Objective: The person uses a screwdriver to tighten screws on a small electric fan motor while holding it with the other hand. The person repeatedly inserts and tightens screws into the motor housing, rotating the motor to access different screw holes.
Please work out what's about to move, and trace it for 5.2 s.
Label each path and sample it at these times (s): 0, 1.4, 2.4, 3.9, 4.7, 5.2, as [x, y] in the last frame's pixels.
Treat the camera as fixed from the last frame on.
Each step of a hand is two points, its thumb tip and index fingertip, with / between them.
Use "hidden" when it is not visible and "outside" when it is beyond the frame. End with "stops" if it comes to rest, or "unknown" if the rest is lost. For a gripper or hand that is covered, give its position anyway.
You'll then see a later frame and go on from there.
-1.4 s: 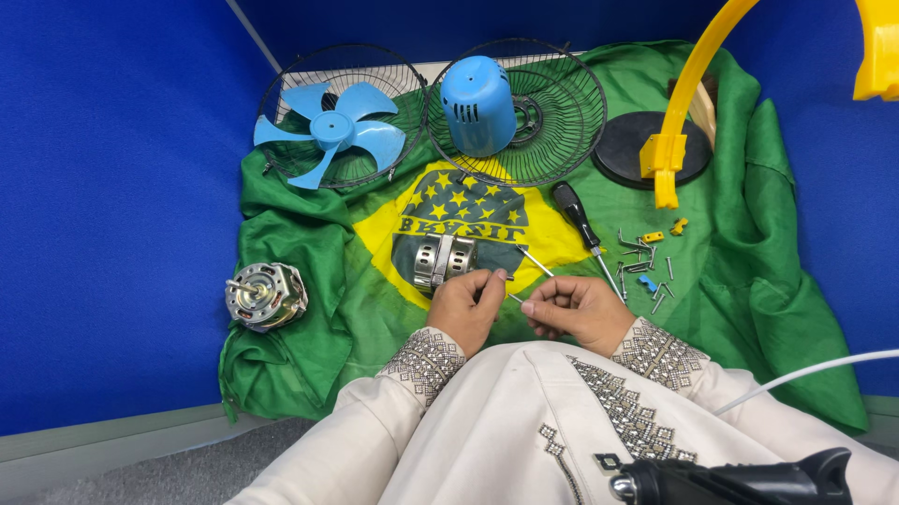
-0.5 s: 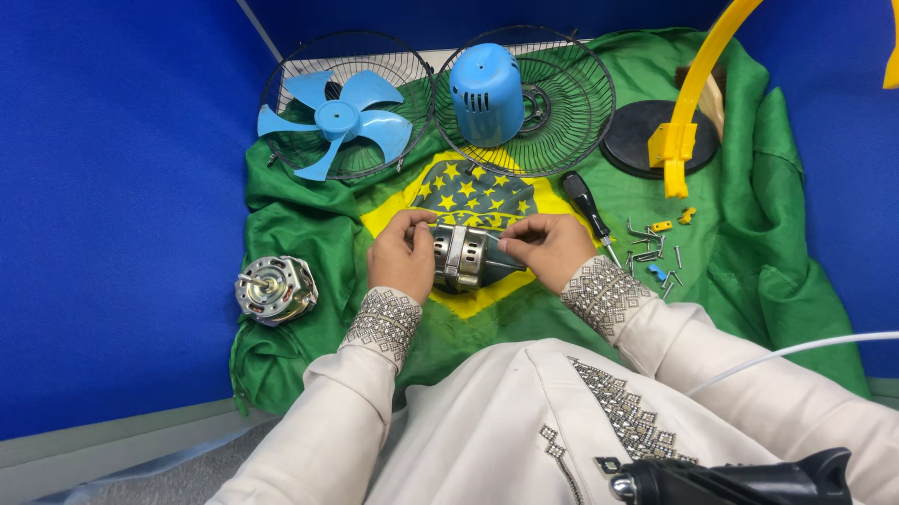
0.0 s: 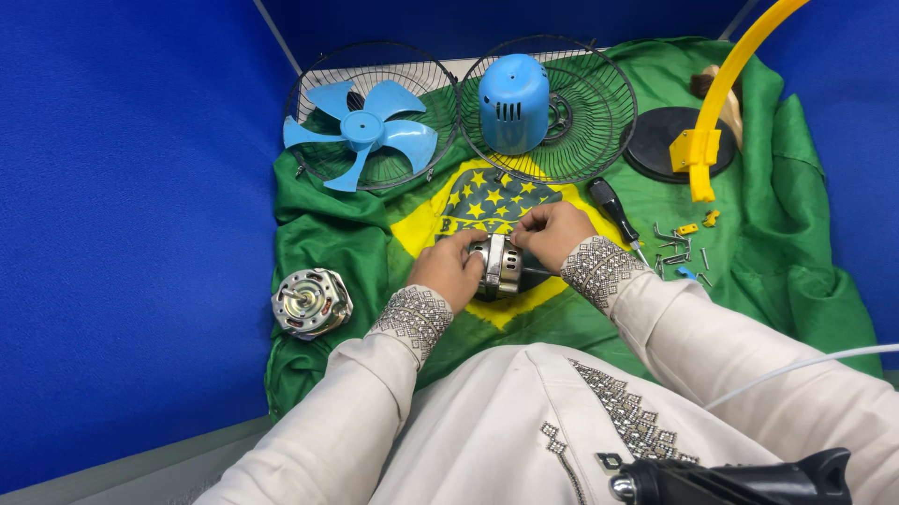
left hand: [477, 258]/[482, 238] [461, 231]/[458, 242] [467, 237]/[464, 231] [466, 243]/[468, 239] stops
right hand: [516, 239]/[521, 234] [493, 250]/[504, 220] [491, 256]/[503, 230] stops

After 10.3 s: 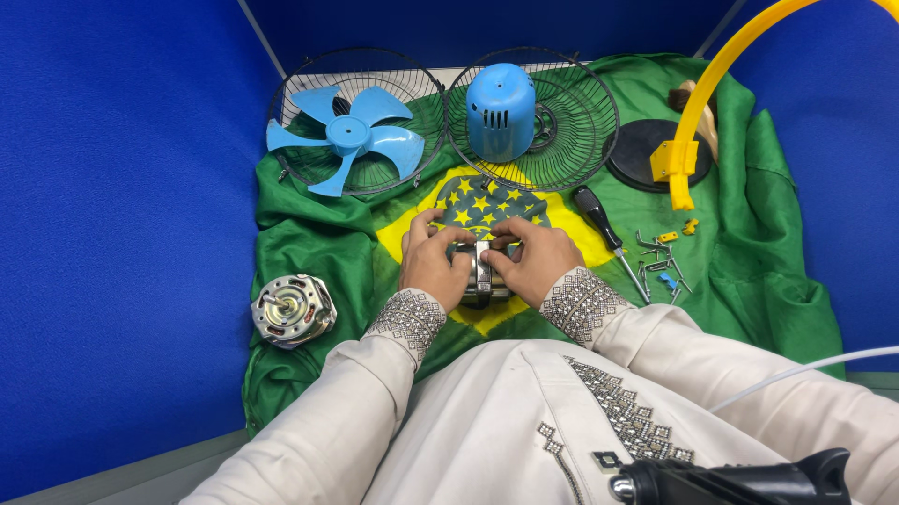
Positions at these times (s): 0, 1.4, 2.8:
screwdriver with black and red handle: hidden [594, 265] [570, 259]
left hand: [459, 259]/[464, 238] [504, 285]/[476, 225] [499, 288]/[476, 238]
right hand: [486, 259]/[497, 237] [612, 293]/[618, 271] [594, 282]/[595, 254]

